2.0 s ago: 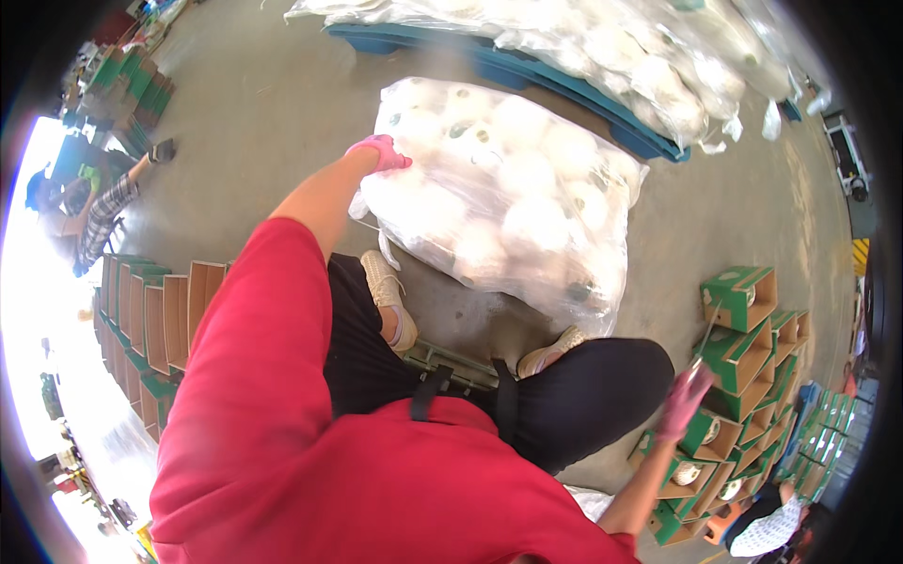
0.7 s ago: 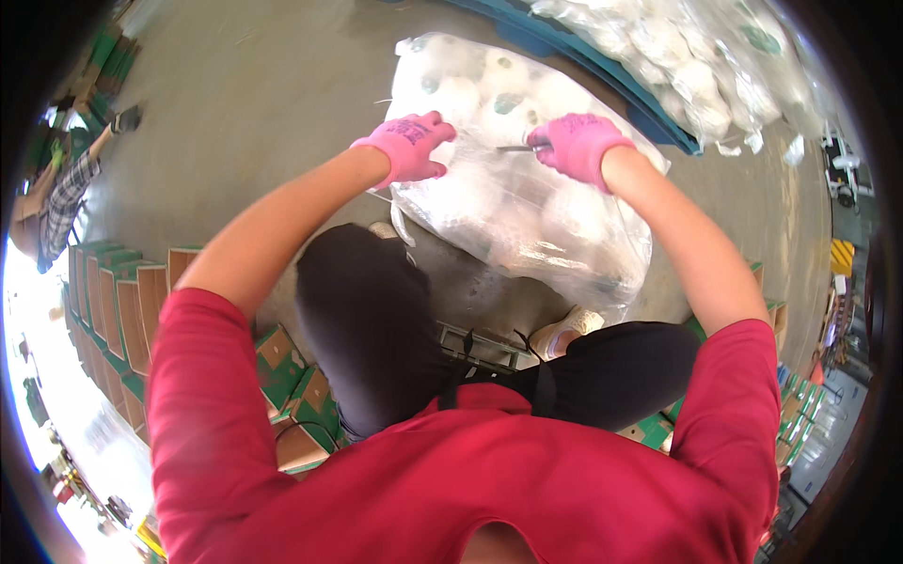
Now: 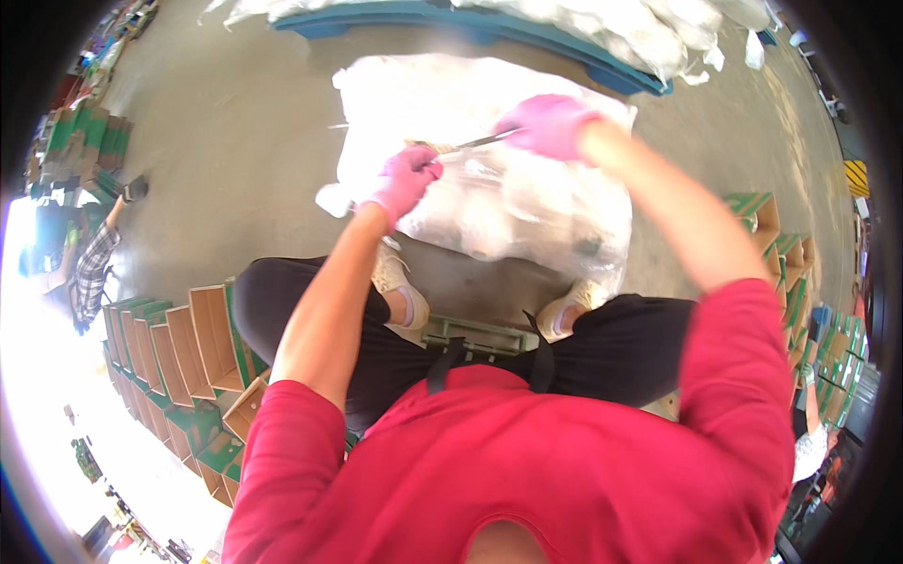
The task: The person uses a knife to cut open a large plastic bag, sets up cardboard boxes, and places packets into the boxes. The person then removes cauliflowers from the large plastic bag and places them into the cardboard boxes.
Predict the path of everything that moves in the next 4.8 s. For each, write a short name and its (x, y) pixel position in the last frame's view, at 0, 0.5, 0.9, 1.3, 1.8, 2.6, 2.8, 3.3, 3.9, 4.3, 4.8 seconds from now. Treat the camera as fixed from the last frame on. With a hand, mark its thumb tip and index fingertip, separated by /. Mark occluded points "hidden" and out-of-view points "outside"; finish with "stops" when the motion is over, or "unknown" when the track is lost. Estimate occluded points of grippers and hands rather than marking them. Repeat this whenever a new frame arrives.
knife with wooden handle: (487, 140) (534, 132) (678, 177) (612, 174) hidden hidden hidden hidden hidden hidden hidden
large clear plastic bag of produce: (483, 162) (488, 160) (485, 171) (488, 161) (483, 168) (495, 139) stops
green cardboard box: (223, 336) (223, 336) (223, 336) (223, 336) (223, 336) (223, 336) (223, 336) (244, 262) (274, 236) (261, 232) (235, 139)
green cardboard box: (188, 352) (188, 352) (188, 352) (188, 352) (188, 352) (188, 352) (188, 352) (212, 290) (229, 287) (229, 287) (172, 184)
green cardboard box: hidden hidden hidden hidden hidden (159, 387) (159, 387) (159, 387) (194, 356) (199, 326) (164, 254)
green cardboard box: hidden hidden hidden hidden hidden (149, 355) (149, 355) (149, 355) (149, 355) (165, 325) (134, 299)
green cardboard box: hidden hidden hidden hidden hidden (131, 348) (131, 348) (131, 348) (131, 348) (153, 346) (102, 343)
left hand: (444, 168)/(433, 161) (527, 162)/(509, 163) (522, 226)/(505, 208) (577, 200)/(566, 195) (508, 286)/(522, 249) (220, 337)/(187, 354) (220, 376)/(199, 395) (240, 286)/(221, 274) (175, 373)/(157, 373) (183, 326)/(173, 330) (134, 303)/(135, 303)
right hand: (514, 142)/(505, 129) (529, 134)/(520, 125) (676, 191)/(667, 175) (611, 171)/(602, 161) (670, 367)/(671, 355) (706, 288)/(709, 279) (743, 254)/(749, 240) (335, 162)/(335, 138) (299, 223)/(296, 188) (269, 218)/(262, 176) (225, 223)/(230, 206)

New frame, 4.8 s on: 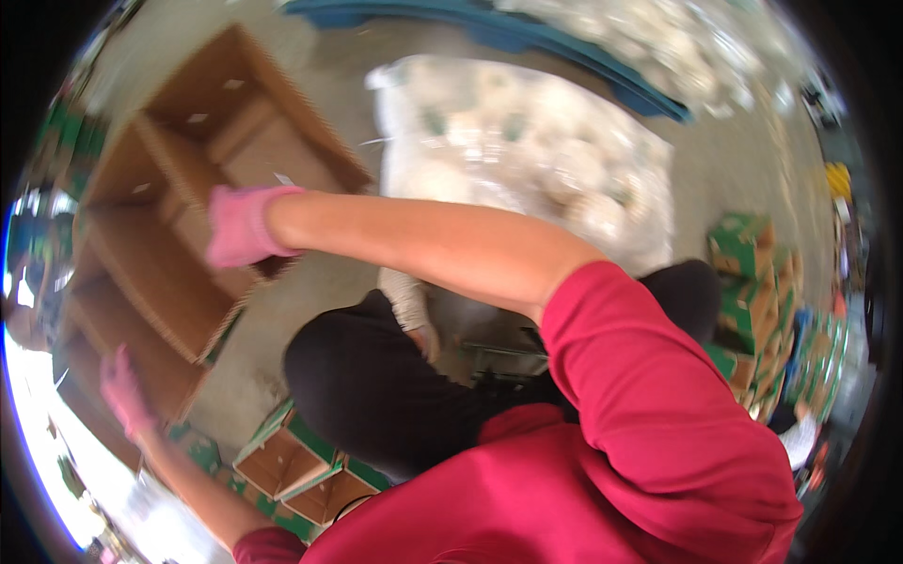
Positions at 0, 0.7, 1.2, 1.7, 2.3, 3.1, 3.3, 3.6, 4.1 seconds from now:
green cardboard box: (261, 134) (781, 375) (695, 363) stops
green cardboard box: (167, 190) (776, 338) (706, 309) stops
green cardboard box: (155, 279) (793, 316) (710, 258) stops
green cardboard box: (120, 336) (797, 191) (714, 200) stops
green cardboard box: (88, 395) (763, 50) (718, 157) (713, 151) stops
white woven sack: (653, 471) (653, 471) (653, 471) (652, 477) (594, 464) (600, 444) (621, 448) stops
green and silver packets: hidden hidden hidden hidden hidden hidden (597, 462) (695, 462) (722, 380)
left hand: (121, 343)/(121, 339) (786, 241)/(781, 215) (695, 235)/(705, 213) (639, 260)/(655, 249) (487, 183)/(489, 165) (576, 208)/(591, 197) (604, 210)/(611, 195) (711, 259)/(717, 250) (726, 304)/(728, 291)
right hand: (247, 248)/(248, 224) (744, 373)/(743, 360) (679, 326)/(667, 329) (641, 493)/(637, 493) (542, 437)/(557, 436) (590, 422)/(589, 433) (599, 459)/(607, 463) (694, 461)/(704, 455) (730, 374)/(733, 376)

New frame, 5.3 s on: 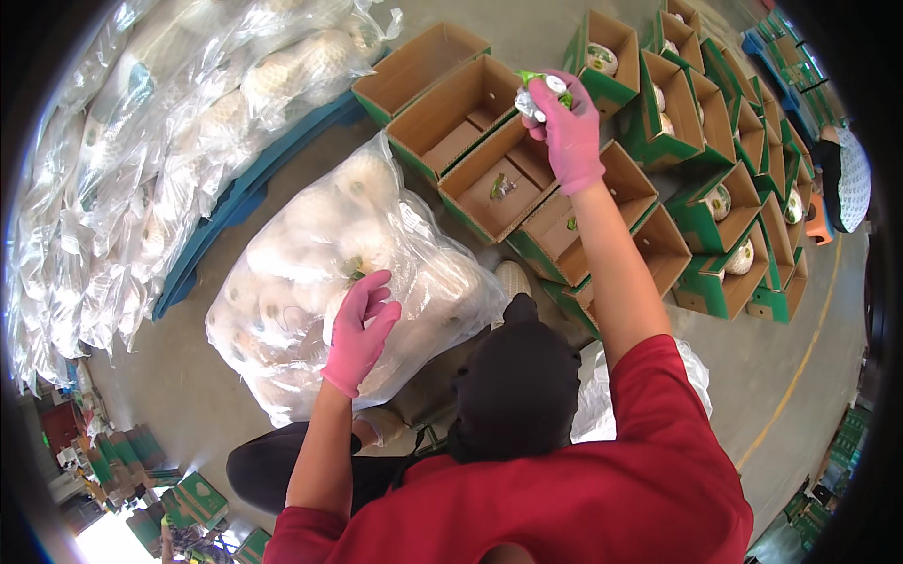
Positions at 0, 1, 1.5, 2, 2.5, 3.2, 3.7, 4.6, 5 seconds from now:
green and silver packets: (540, 96) (467, 76) (560, 138) hidden hidden hidden hidden hidden hidden
brown cardboard box with red lettering: (702, 480) (702, 480) (702, 480) (702, 480) (693, 483) (636, 481) (615, 490) stops
bunch of clear wrapped straws: hidden hidden hidden hidden hidden (627, 490) (630, 484) (636, 476) (649, 476)
left hand: (396, 309)/(387, 279) (327, 346)/(316, 303) (343, 341)/(340, 304) (375, 306)/(377, 279) (326, 324)/(323, 293) (367, 332)/(370, 299) (377, 341)/(376, 307) (377, 341)/(373, 305) (380, 338)/(379, 310)
right hand: (539, 82)/(538, 74) (470, 56)/(464, 71) (548, 138)/(549, 110) (698, 465)/(715, 449) (681, 482)/(695, 478) (602, 529)/(598, 510) (595, 519)/(589, 508) (612, 473)/(613, 465) (631, 474)/(628, 465)

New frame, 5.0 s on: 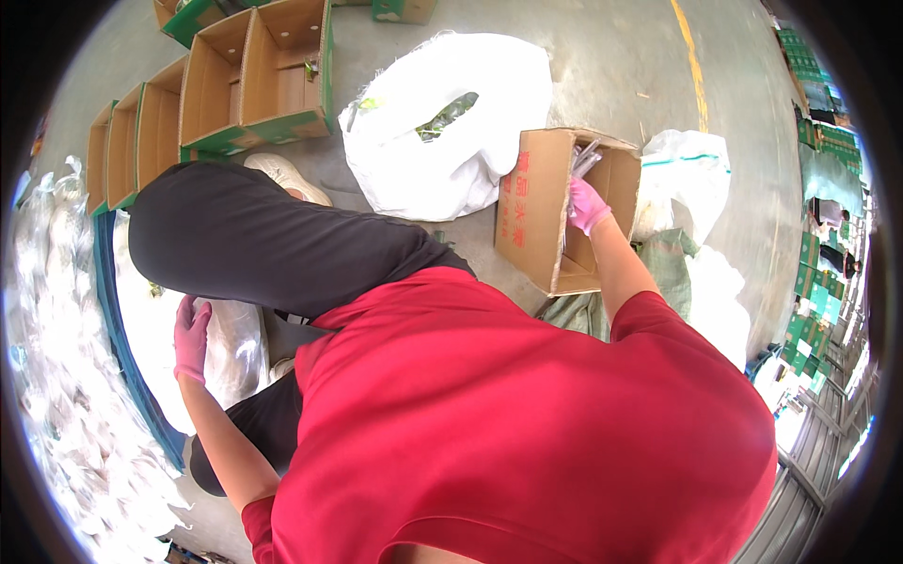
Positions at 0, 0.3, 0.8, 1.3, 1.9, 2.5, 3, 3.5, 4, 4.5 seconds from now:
bunch of clear wrapped straws: (583, 166) (606, 227) (563, 35) outside (155, 130) (152, 153) (184, 144) (178, 132) (158, 151) (144, 178)
left hand: (204, 305)/(197, 290) (185, 309)/(178, 293) (212, 158)/(163, 73) (153, 105)/(164, 88) (149, 159)/(145, 164) (158, 158)/(167, 148) (191, 141)/(196, 139) (187, 139)/(193, 136) (158, 157)/(170, 147) (144, 181)/(154, 171)
right hand: (559, 181)/(546, 177) (586, 202)/(579, 203) (556, 31)/(518, 44) outside/(152, 13) (126, 133)/(133, 140) (143, 136)/(152, 122) (196, 104)/(198, 83) (178, 110)/(192, 109) (146, 134)/(161, 132) (134, 174)/(142, 167)

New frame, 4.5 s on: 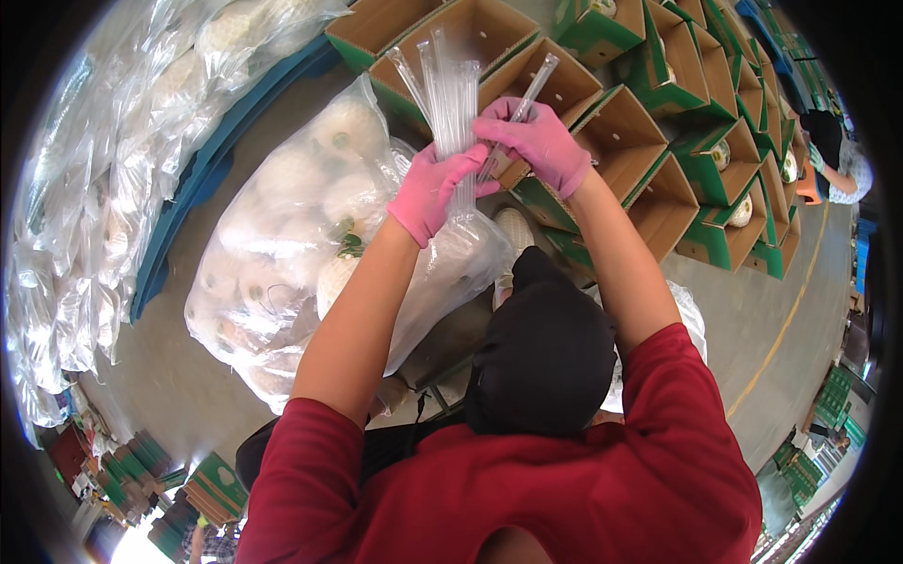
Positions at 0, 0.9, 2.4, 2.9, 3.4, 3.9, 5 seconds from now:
bunch of clear wrapped straws: (454, 120) (419, 123) (352, 122) (627, 189) hidden hidden hidden
white produce in foam net: (343, 285) (343, 285) (343, 285) (343, 285) (343, 285) (343, 285) (361, 280)
left hand: (482, 152)/(479, 140) (448, 146)/(453, 145) (381, 139)/(398, 138) (518, 253)/(509, 246) (375, 242)/(386, 227) (269, 309)/(272, 305) (343, 269)/(337, 233)
right hand: (478, 124)/(487, 127) (522, 74)/(524, 79) outside (607, 179)/(593, 173) (681, 447)/(679, 453) (751, 341)/(754, 342) (363, 307)/(366, 238)

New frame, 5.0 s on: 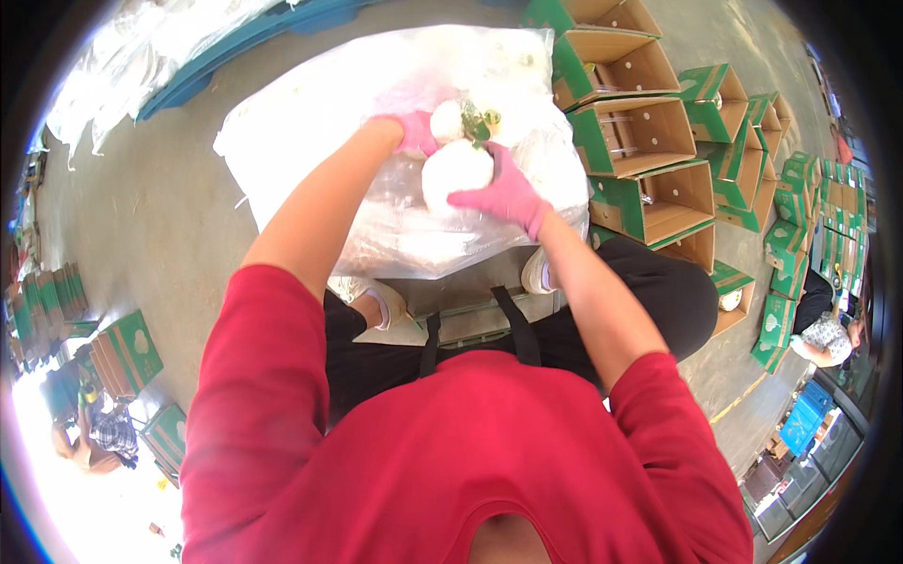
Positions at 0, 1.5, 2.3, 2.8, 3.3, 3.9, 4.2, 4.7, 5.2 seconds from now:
white produce in foam net: (449, 121) outside (599, 14) (585, 29) (585, 29) (585, 29) (585, 29) (585, 29) hidden
white produce in foam net: (459, 176) (653, 22) (625, 27) (609, 30) stops
white produce in foam net: hidden hidden (499, 105) (447, 147) (380, 174) (607, 38) (634, 58) (609, 90) hidden
white produce in foam net: hidden hidden (536, 97) (490, 113) (480, 132) (675, 81) (676, 64) (632, 86) (632, 86)
left hand: (446, 158)/(450, 127) (611, 3)/outside (581, 35)/(571, 35) (460, 163)/(407, 121) (349, 159)/(416, 134) outside/(594, 4) (634, 35)/(610, 23) (429, 69)/(415, 76) (348, 101)/(333, 98)
right hand: (457, 198)/(484, 146) (648, 16)/(685, 18) (590, 26)/(578, 16) (505, 133)/(495, 109) (500, 151)/(474, 103) (672, 99)/(684, 52) (673, 75)/(680, 37) (629, 73)/(638, 68) (385, 60)/(386, 48)

